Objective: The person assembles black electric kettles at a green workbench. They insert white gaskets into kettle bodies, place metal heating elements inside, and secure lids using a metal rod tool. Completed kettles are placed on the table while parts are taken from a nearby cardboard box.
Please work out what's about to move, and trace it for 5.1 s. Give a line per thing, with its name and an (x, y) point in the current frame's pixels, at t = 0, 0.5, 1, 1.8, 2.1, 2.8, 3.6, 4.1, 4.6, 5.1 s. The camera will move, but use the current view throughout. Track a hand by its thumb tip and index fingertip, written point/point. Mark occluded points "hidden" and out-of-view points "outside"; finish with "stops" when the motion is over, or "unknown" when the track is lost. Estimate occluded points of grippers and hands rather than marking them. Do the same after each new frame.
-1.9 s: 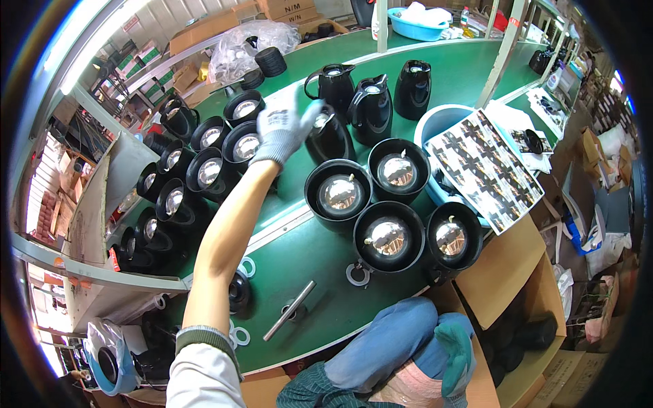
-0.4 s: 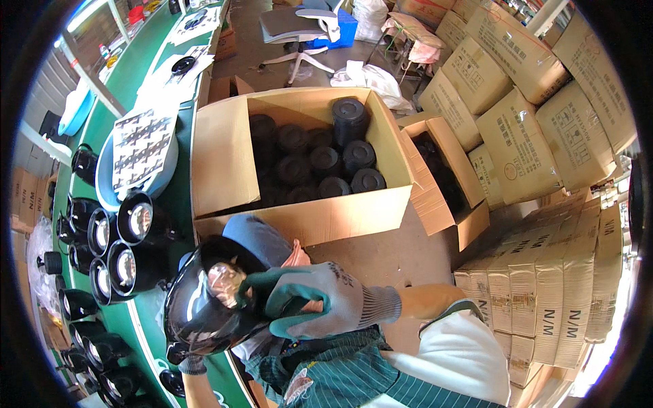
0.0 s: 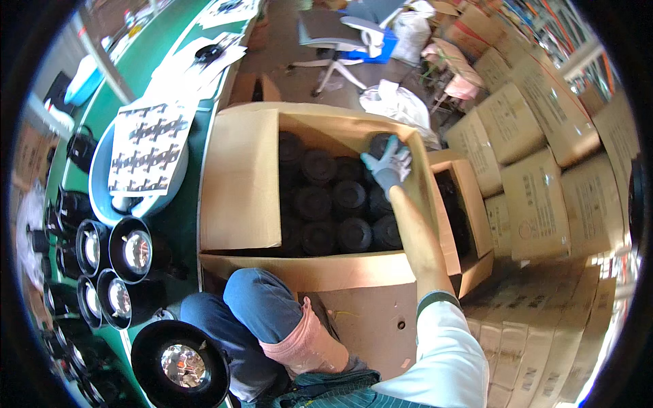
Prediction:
black kettle body: (181, 365) (210, 345) (229, 385) (243, 390) (224, 399) (225, 402) (212, 379) (223, 400) (257, 402) (289, 378)
round black base lid: (385, 148) (357, 152) outside outside (250, 406) outside outside outside (254, 407) (257, 390)
left hand: (209, 347)/(188, 325) (222, 366)/(205, 334) (248, 392)/(238, 357) (220, 375)/(220, 359) (198, 403)/(187, 392) outside/(176, 401) (185, 378)/(186, 361) (181, 397)/(171, 381) outside outside/(186, 385)
right hand: (362, 157)/(396, 138) (346, 169)/(360, 145) outside/(253, 407) outside (269, 404)/(230, 349) (268, 406)/(236, 344) outside/(215, 393) outside/(227, 384) (289, 355)/(259, 331) (309, 349)/(286, 322)

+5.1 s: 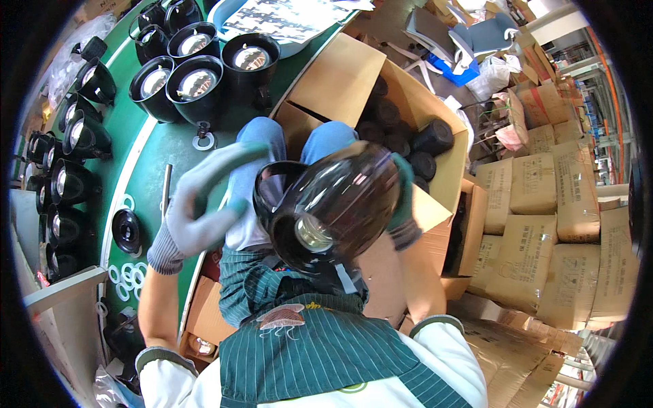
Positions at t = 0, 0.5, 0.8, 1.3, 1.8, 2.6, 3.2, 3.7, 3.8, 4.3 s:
black kettle body: (332, 207) (288, 225) (289, 233) (289, 233) (289, 233) (281, 233) (244, 179) (79, 99) (89, 79) (129, 67)
round black base lid: (298, 201) (288, 209) (291, 226) (291, 226) (291, 226) (290, 226) (303, 118) hidden hidden hidden
metal T-handle tool: (166, 194) (172, 189) (300, 178) (305, 195) (278, 208) (179, 191) (165, 198) stops
left hand: (237, 203)/(242, 149) (184, 194)/(173, 179) (286, 217)/(285, 163) (287, 203)/(286, 178) (292, 156)/(306, 158) (145, 184)/(160, 182) (201, 239)/(163, 205) (91, 133)/(62, 122) (97, 89)/(79, 86) (102, 77)/(96, 68)
right hand: (373, 178)/(360, 155) (334, 166)/(302, 153) (347, 151)/(305, 143) (322, 177)/(300, 164) (311, 306)/(313, 281) (287, 268)/(280, 208) (304, 138)/(290, 122) (188, 160)/(177, 169) (216, 173)/(207, 191) (348, 146)/(310, 150)

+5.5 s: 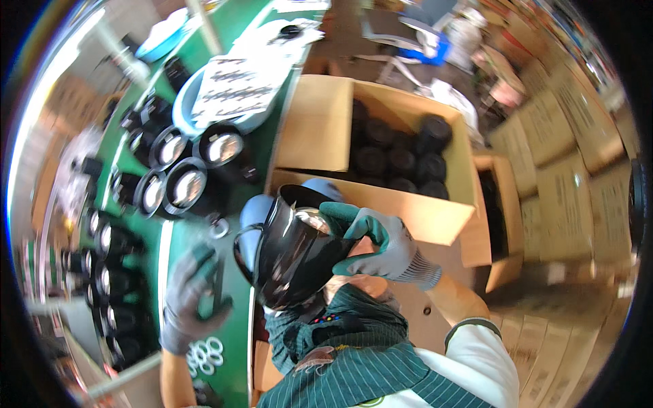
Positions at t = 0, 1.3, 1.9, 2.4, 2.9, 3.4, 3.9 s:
black kettle body: (296, 250) (239, 263) (278, 279) (299, 270) (310, 278) (302, 272) (289, 270)
round black base lid: hidden hidden (320, 219) (331, 244) (355, 251) (338, 242) (341, 245)
left hand: (230, 300)/(221, 263) (259, 258)/(263, 246) (295, 283)/(306, 274) (291, 294)/(302, 287) (245, 292)/(243, 275) (233, 291)/(227, 274) (228, 277)/(212, 259)
right hand: (340, 271)/(344, 238) (429, 121)/(447, 118) (358, 270)/(324, 227) (367, 302)/(329, 218) (363, 276)/(341, 229) (339, 263)/(325, 219) (335, 264)/(321, 224)

